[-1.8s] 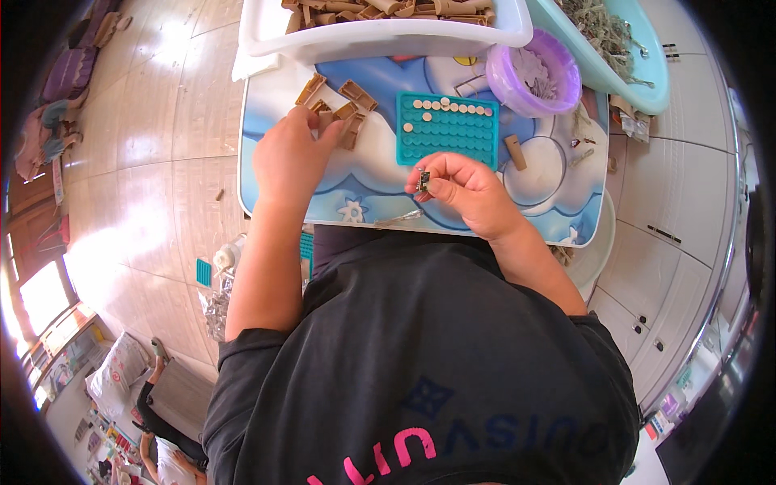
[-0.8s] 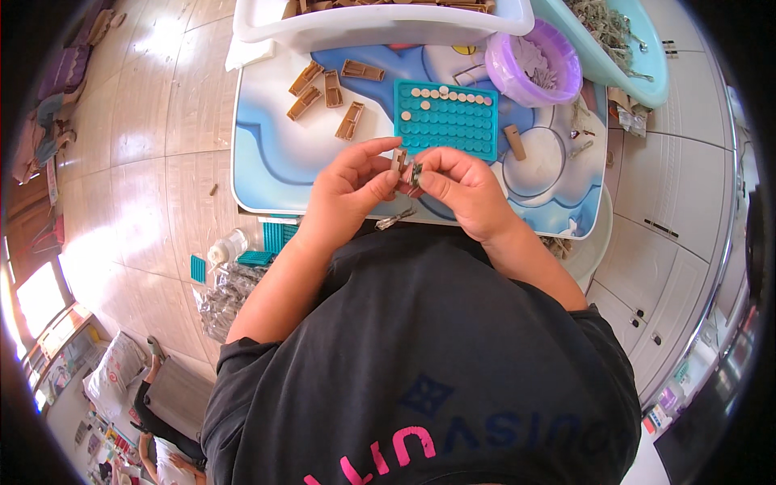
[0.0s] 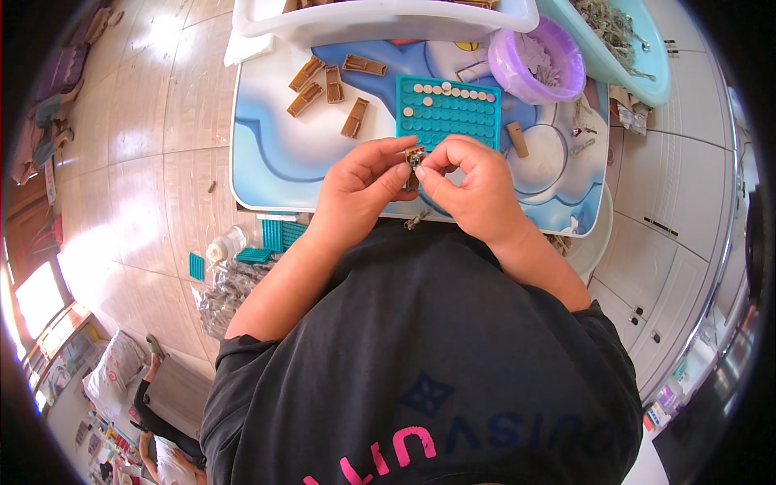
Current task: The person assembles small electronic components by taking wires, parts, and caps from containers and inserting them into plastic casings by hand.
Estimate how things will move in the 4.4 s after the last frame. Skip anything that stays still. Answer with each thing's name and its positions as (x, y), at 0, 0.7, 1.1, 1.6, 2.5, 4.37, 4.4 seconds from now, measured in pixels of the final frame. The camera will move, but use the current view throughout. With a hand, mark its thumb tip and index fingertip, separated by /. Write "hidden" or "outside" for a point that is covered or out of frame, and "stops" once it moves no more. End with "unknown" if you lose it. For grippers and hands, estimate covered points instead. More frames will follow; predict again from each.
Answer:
brown plastic casing half: (411, 170) (416, 178) (412, 180) (405, 160) (401, 156) (398, 145) (398, 145)
wire bundle with small circuit board: (415, 161) (416, 165) (413, 166) (413, 186) (407, 179) (419, 192) (419, 193)
silver button battery: (409, 112) (409, 112) (409, 112) (409, 112) (409, 112) (399, 137) (399, 138)
left hand: (406, 168)/(411, 141) (411, 169)/(419, 147) (407, 170)/(416, 151) (394, 144)/(399, 136) (389, 140)/(399, 132) (388, 132)/(400, 123) (388, 132)/(400, 123)
right hand: (424, 171)/(433, 172) (428, 167)/(437, 161) (425, 164)/(433, 161) (411, 189)/(430, 176) (410, 188)/(413, 170) (433, 111)/(440, 104) (431, 113)/(439, 106)

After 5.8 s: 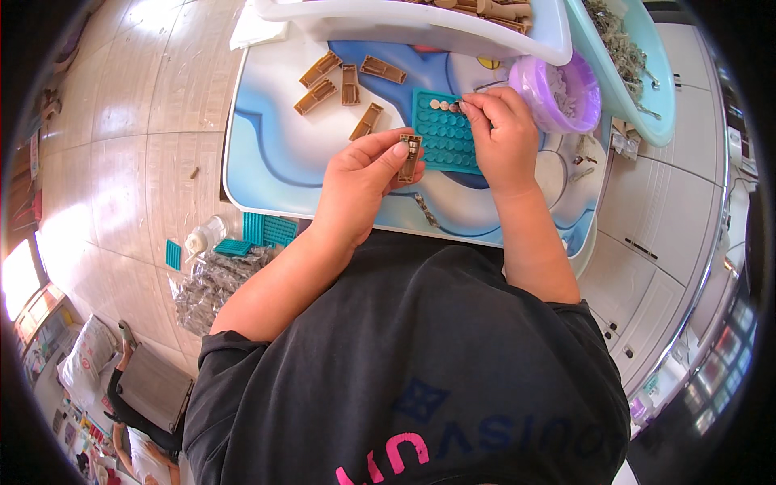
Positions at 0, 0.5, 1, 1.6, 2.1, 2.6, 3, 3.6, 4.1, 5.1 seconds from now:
brown plastic casing half: (409, 159) (409, 158) (405, 161) (401, 157) (399, 155) (399, 155) (387, 166) (415, 176) (428, 178) (435, 184)
brown plastic casing cover: (525, 165) (525, 165) (525, 165) (525, 165) (525, 165) (525, 165) (525, 165) (525, 161) (484, 187) (443, 189)
wire bundle with small circuit board: (424, 209) (426, 209) (425, 209) (415, 214) (414, 213) (414, 214) (406, 215) (427, 224) (441, 227) (446, 233)
silver button battery: (461, 104) (436, 122) (409, 141) hidden hidden hidden hidden hidden hidden hidden
left hand: (402, 143)/(413, 134) (402, 142)/(413, 134) (400, 142)/(411, 133) (402, 146)/(413, 142) (401, 144)/(411, 136) (399, 148)/(408, 140) (385, 141)/(400, 144) (416, 146)/(429, 150) (425, 150)/(442, 145) (422, 150)/(447, 145)
right hand: (467, 106)/(470, 101) (443, 124)/(452, 119) (415, 148)/(427, 142) (449, 119)/(443, 113) (426, 147)/(421, 139) (421, 166)/(418, 158) (592, 96)/(588, 78) (524, 180)/(530, 136) (478, 205)/(501, 153) (444, 210)/(457, 162)

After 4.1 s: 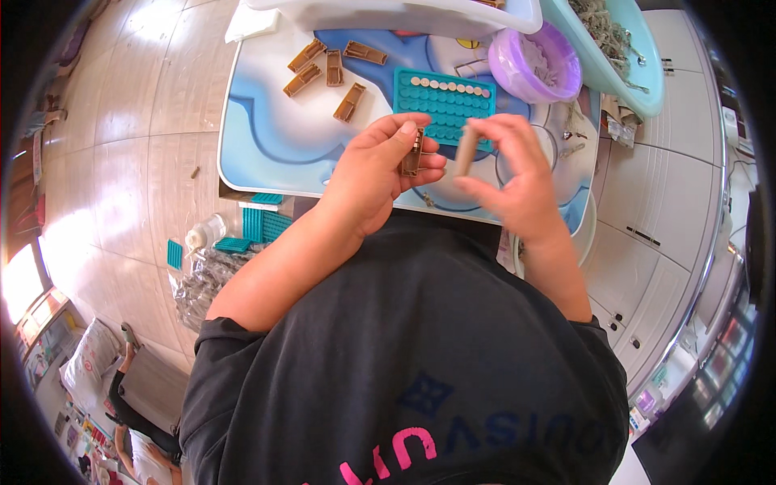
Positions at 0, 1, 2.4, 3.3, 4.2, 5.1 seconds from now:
brown plastic casing half: (412, 152) (419, 156) (440, 149) (424, 161) (423, 153) (433, 144)
brown plastic casing cover: (466, 152) (424, 156) (444, 145) (427, 158) (424, 153) (435, 143)
wire bundle with small circuit board: (428, 200) (433, 205) hidden (403, 202) (406, 200) (419, 193)
small clear plastic tab: hidden hidden hidden hidden (544, 48) (572, 64)
left hand: (407, 123)/(426, 120) (403, 122)/(430, 121) (438, 162)/(433, 151) (420, 131)/(437, 131) (421, 130)/(434, 134) (425, 119)/(444, 120)
right hand: (464, 175)/(482, 122) (429, 181)/(437, 130) (464, 143)/(455, 130) (525, 59)/(519, 46) (549, 55)/(547, 52) (578, 80)/(572, 67)

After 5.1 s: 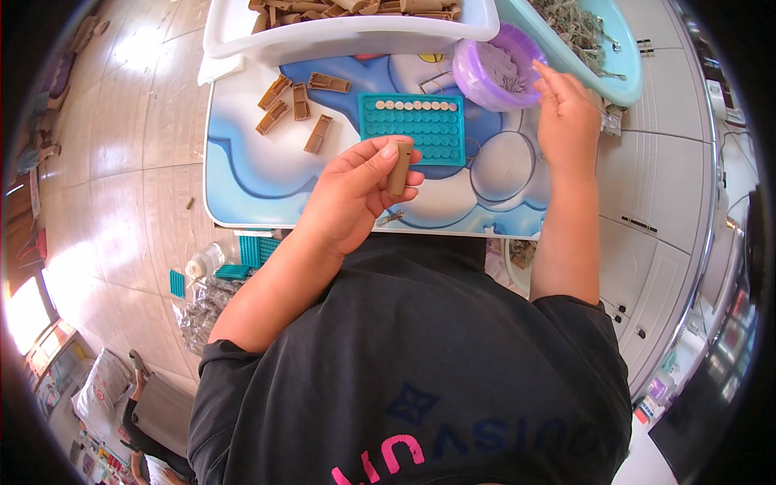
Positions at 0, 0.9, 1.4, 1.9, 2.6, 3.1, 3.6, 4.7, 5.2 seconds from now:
brown plastic casing half: (399, 169) (397, 167) (395, 172) (399, 179) (401, 176) (401, 177) (391, 159) (399, 167) (580, 167)
brown plastic casing cover: (399, 169) (397, 167) (395, 172) (399, 179) (401, 176) (401, 177) (391, 158) (399, 166) (580, 167)
wire bundle with small circuit board: (390, 218) (394, 220) (396, 221) (408, 225) (405, 226) (408, 230) (422, 191) hidden (569, 211)
small clear plastic tab: (537, 64) (558, 60) (481, 112) (409, 160) (411, 156) (405, 153) hidden hidden hidden
left hand: (388, 146)/(409, 143) (379, 145)/(405, 140) (376, 150)/(402, 147) (382, 156)/(415, 156) (383, 151)/(415, 151) (384, 152)/(409, 155) (368, 140)/(384, 140) (372, 152)/(381, 152) (323, 157)/(308, 134)
right hand: (544, 80)/(537, 67) (552, 72)/(551, 61) (480, 111)/(474, 101) (415, 163)/(409, 153) (418, 159)/(421, 140) (412, 155)/(415, 152) (409, 187)/(425, 164) (403, 176)/(414, 165) (588, 180)/(589, 173)

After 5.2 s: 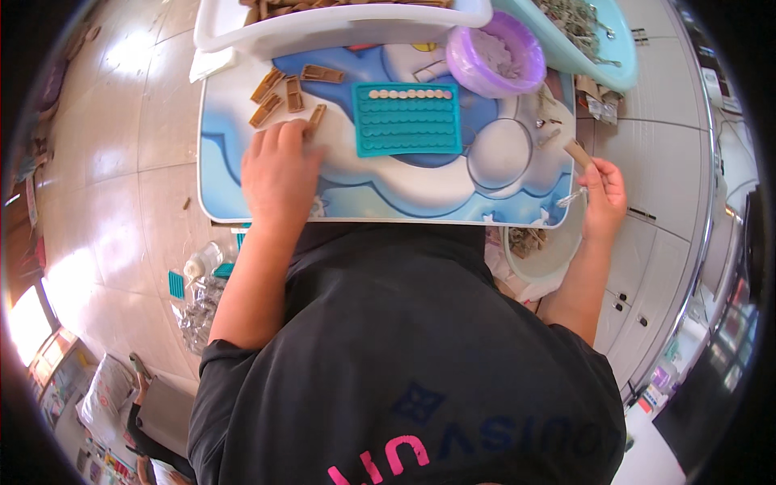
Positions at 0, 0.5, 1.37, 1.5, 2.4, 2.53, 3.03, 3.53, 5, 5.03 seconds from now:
brown plastic casing half: (315, 120) (369, 256) (413, 198) (406, 192) (377, 163) (379, 162) (378, 165) (377, 164) (379, 179) (381, 179)
wire bundle with small circuit board: (549, 136) (549, 136) (559, 181) (548, 171) (425, 227) (373, 223) (375, 224) (367, 225) (359, 246) (359, 246)
left hand: (319, 147)/(303, 124) (345, 242)/(358, 235) (416, 182)/(430, 173) (411, 173)/(424, 167) (383, 149)/(391, 155) (386, 152)/(394, 157) (384, 149)/(392, 155) (386, 152)/(391, 154) (374, 151)/(402, 143) (375, 151)/(402, 144)
right hand: (586, 167)/(587, 160) (577, 194)/(583, 194) (565, 148)/(570, 146) (559, 149)/(562, 148) (420, 209)/(410, 170) (421, 180)/(419, 149) (414, 172)/(412, 159) (417, 162)/(421, 153) (390, 177)/(393, 153) (389, 178)/(392, 151)

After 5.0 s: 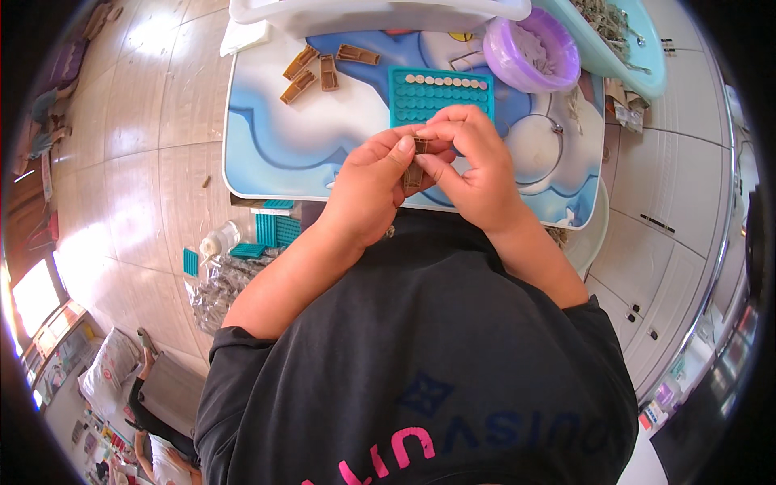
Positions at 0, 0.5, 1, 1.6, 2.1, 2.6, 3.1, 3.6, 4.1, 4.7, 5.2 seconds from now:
brown plastic casing half: (415, 164) (401, 140) (400, 142) (399, 144) (383, 126) stops
wire bundle with small circuit board: (390, 229) (417, 212) (427, 203) (400, 201) (394, 190) (388, 185) stops
silver button battery: (410, 79) (410, 79) (410, 79) (410, 79) (411, 80) (380, 107) (383, 113) stops
silver button battery: (420, 79) (420, 79) (420, 79) (420, 79) hidden hidden hidden (421, 80) (381, 102) stops
silver button battery: (429, 80) (429, 80) (429, 80) (429, 80) hidden hidden hidden hidden hidden (431, 81) (407, 93)
left hand: (410, 136)/(436, 131) (386, 120)/(399, 109) (386, 121)/(401, 112) (386, 121)/(398, 114) (372, 111)/(383, 102) stops
right hand: (422, 163)/(427, 136) (406, 179)/(424, 160) (413, 172)/(411, 158) (415, 149)/(410, 135) (422, 84)/(425, 76) (393, 111)/(400, 103) (406, 101)/(410, 95) (430, 85)/(433, 77) (397, 108)/(404, 101) (440, 85)/(443, 76) (421, 94)/(428, 88)

